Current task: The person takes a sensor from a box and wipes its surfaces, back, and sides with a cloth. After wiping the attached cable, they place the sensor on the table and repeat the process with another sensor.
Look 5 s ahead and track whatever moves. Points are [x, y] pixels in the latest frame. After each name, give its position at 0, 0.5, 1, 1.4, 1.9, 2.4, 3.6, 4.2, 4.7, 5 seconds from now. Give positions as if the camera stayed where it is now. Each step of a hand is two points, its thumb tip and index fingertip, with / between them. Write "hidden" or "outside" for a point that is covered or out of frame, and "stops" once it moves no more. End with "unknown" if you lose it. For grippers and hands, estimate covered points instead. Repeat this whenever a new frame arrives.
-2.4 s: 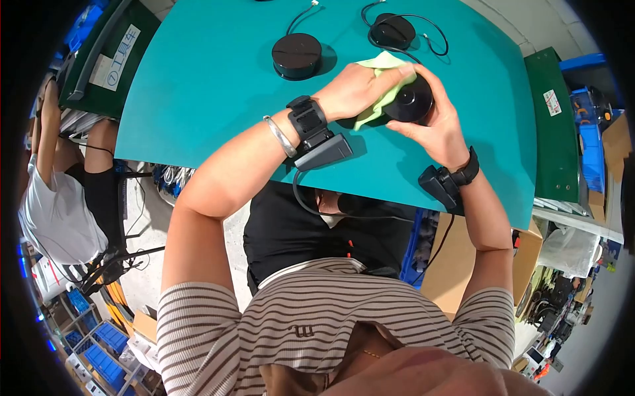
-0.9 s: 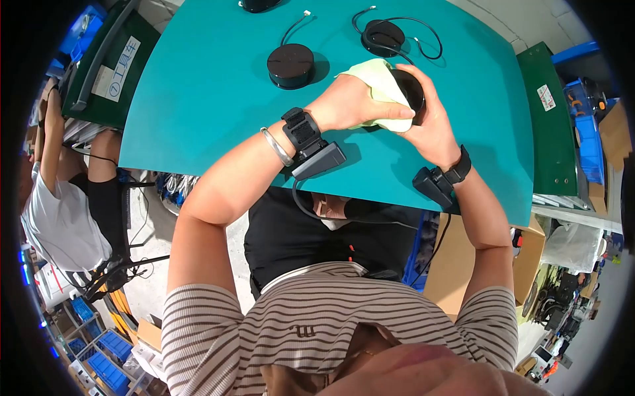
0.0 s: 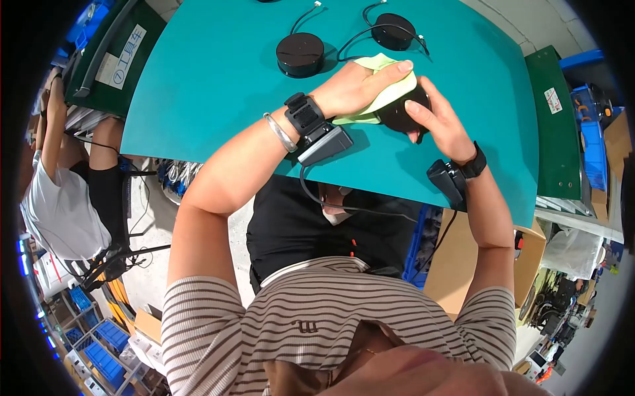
round black sensor with cable: [404, 108] [417, 103] [476, 74] [506, 78] [525, 84] [548, 87] [427, 90] [424, 85] [417, 90] [417, 95]
light green cloth: [384, 85] [376, 72] [358, 56] [358, 54] [364, 58] [386, 98] [398, 91] [394, 91] [394, 84] [396, 83]
left hand: [410, 71]/[404, 87] [395, 49]/[397, 59] [366, 24]/[372, 33] [365, 25]/[371, 31] [379, 33]/[384, 46] [409, 103]/[410, 95] [415, 86]/[412, 98] [409, 70]/[412, 85] [414, 79]/[414, 86] [418, 81]/[418, 89]
right hand: [409, 102]/[399, 89] [431, 88]/[409, 85] [493, 69]/[482, 77] [519, 81]/[509, 85] [536, 94]/[523, 86] [555, 102]/[546, 79] [425, 104]/[425, 71] [413, 102]/[416, 64] [411, 104]/[408, 66] [404, 108]/[405, 68]

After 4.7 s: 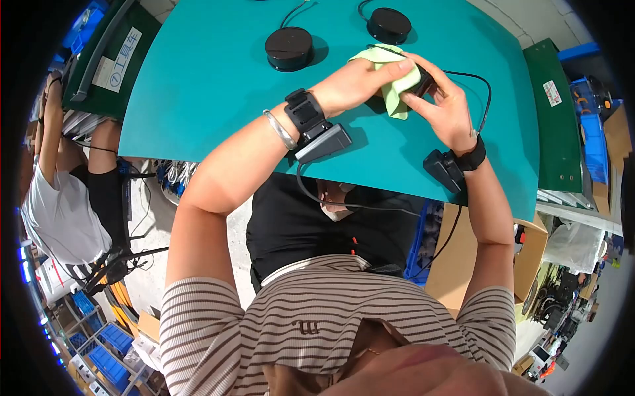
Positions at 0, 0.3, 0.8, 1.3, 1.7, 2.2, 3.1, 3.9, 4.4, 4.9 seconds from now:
light green cloth: [391, 77] [393, 76] [390, 78] [391, 77] [394, 79] [394, 76] [393, 76] [391, 64] [394, 69] [394, 69]
left hand: [411, 72]/[411, 79] [415, 74]/[416, 82] [406, 64]/[411, 74] [410, 65]/[412, 74] [403, 63]/[409, 72] [406, 73]/[413, 75] [405, 66]/[410, 71] [395, 56]/[408, 59] [405, 68]/[413, 77] [408, 74]/[414, 83]
right hand: [408, 98]/[405, 59] [402, 101]/[401, 61] [405, 100]/[403, 58] [402, 106]/[405, 58] [415, 87]/[402, 58] [402, 104]/[401, 57] [398, 98]/[404, 52] stops

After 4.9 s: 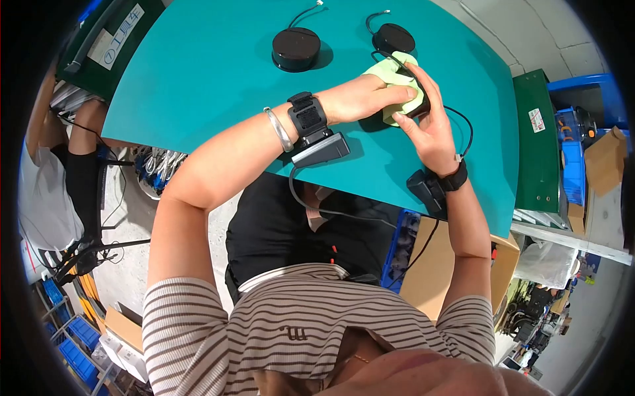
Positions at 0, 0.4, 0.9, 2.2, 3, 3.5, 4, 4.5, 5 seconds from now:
round black sensor with cable: [417, 98] [410, 99] [415, 101] [413, 101] [407, 98] [412, 98] [431, 85] [440, 82] [441, 85]
light green cloth: [397, 84] [389, 76] [398, 84] [397, 84] [384, 81] [387, 85] [388, 87] [400, 82] [401, 72]
left hand: [411, 91]/[413, 100] [392, 65]/[403, 80] [404, 76]/[410, 88] [404, 78]/[409, 89] [394, 69]/[404, 83] [401, 69]/[407, 82] [400, 64]/[414, 67] [397, 105]/[412, 90] [394, 87]/[406, 70]
right hand: [396, 115]/[411, 67] [395, 117]/[412, 67] [398, 115]/[413, 67] [397, 117]/[413, 69] [392, 126]/[407, 71] [405, 117]/[412, 67] [460, 84]/[428, 58] [470, 83]/[441, 63] [472, 81]/[441, 68]

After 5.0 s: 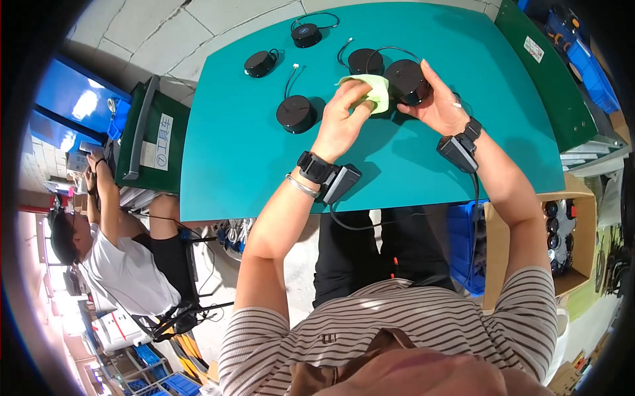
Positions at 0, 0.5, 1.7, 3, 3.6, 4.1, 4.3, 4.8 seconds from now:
round black sensor with cable: [408, 82] [411, 102] hidden [438, 89] hidden hidden hidden hidden
light green cloth: [370, 93] [394, 98] [416, 98] [429, 92] [421, 96] [432, 91] [425, 95] [437, 94]
left hand: [370, 109]/[374, 88] [397, 127]/[401, 84] [427, 112]/[403, 83] [441, 98]/[433, 65] [446, 55]/[429, 51] [446, 105]/[438, 74] [443, 112]/[433, 81] [451, 76]/[420, 69]
right hand: [428, 62]/[400, 68] [426, 67]/[381, 82] [423, 75]/[395, 88] [450, 62]/[413, 72] [452, 64]/[438, 48] [442, 59]/[408, 65] [439, 65]/[404, 70] [456, 62]/[423, 56]

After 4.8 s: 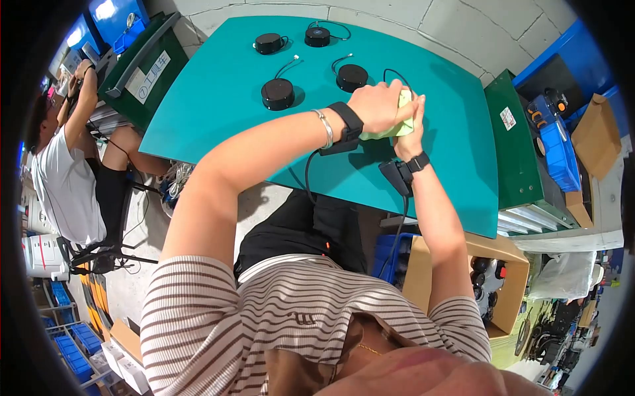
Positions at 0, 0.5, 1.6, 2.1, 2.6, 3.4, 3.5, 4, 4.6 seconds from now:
round black sensor with cable: hidden [402, 107] [386, 109] [392, 113] [376, 133] [419, 107] [426, 103] [459, 109] [443, 100]
light green cloth: [400, 117] [373, 104] [369, 101] [356, 107] [357, 115] [328, 70] [323, 66] [311, 62] [346, 75]
left hand: [415, 106]/[394, 94] [384, 110]/[387, 84] [371, 103]/[369, 93] [363, 89]/[367, 88] [371, 107]/[378, 101] [325, 55]/[327, 50] [320, 52]/[321, 48] [307, 50]/[304, 45] [342, 71]/[342, 60]
right hand: [426, 99]/[402, 87] [422, 94]/[391, 87] [408, 94]/[380, 91] [417, 91]/[374, 98] [382, 104]/[355, 117] [436, 93]/[403, 78] [445, 94]/[416, 75] [476, 111]/[460, 91] [468, 99]/[443, 82]

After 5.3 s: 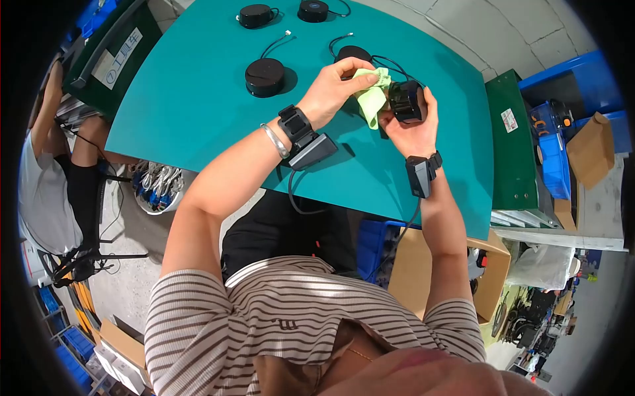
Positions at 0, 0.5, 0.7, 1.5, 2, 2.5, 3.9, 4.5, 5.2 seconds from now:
round black sensor with cable: [407, 102] [392, 112] [398, 113] [398, 94] [391, 93] [383, 94] [382, 117] [372, 117] [384, 106]
light green cloth: [372, 94] [365, 103] [367, 110] [379, 117] [367, 96] [368, 79] [386, 102] [377, 92] [375, 84]
left hand: [377, 79]/[377, 73] [374, 89]/[375, 88] [376, 92]/[374, 95] [381, 98]/[376, 102] [370, 79]/[367, 82] [376, 90]/[368, 76] [384, 109]/[389, 92] [381, 100]/[375, 88] [380, 92]/[375, 81]
right hand: [430, 89]/[401, 85] [412, 93]/[390, 92] [418, 94]/[397, 93] [420, 88]/[392, 84] [414, 86]/[389, 82] [410, 88]/[376, 87] [407, 92]/[367, 100] [395, 100]/[362, 105] [414, 88]/[371, 98]

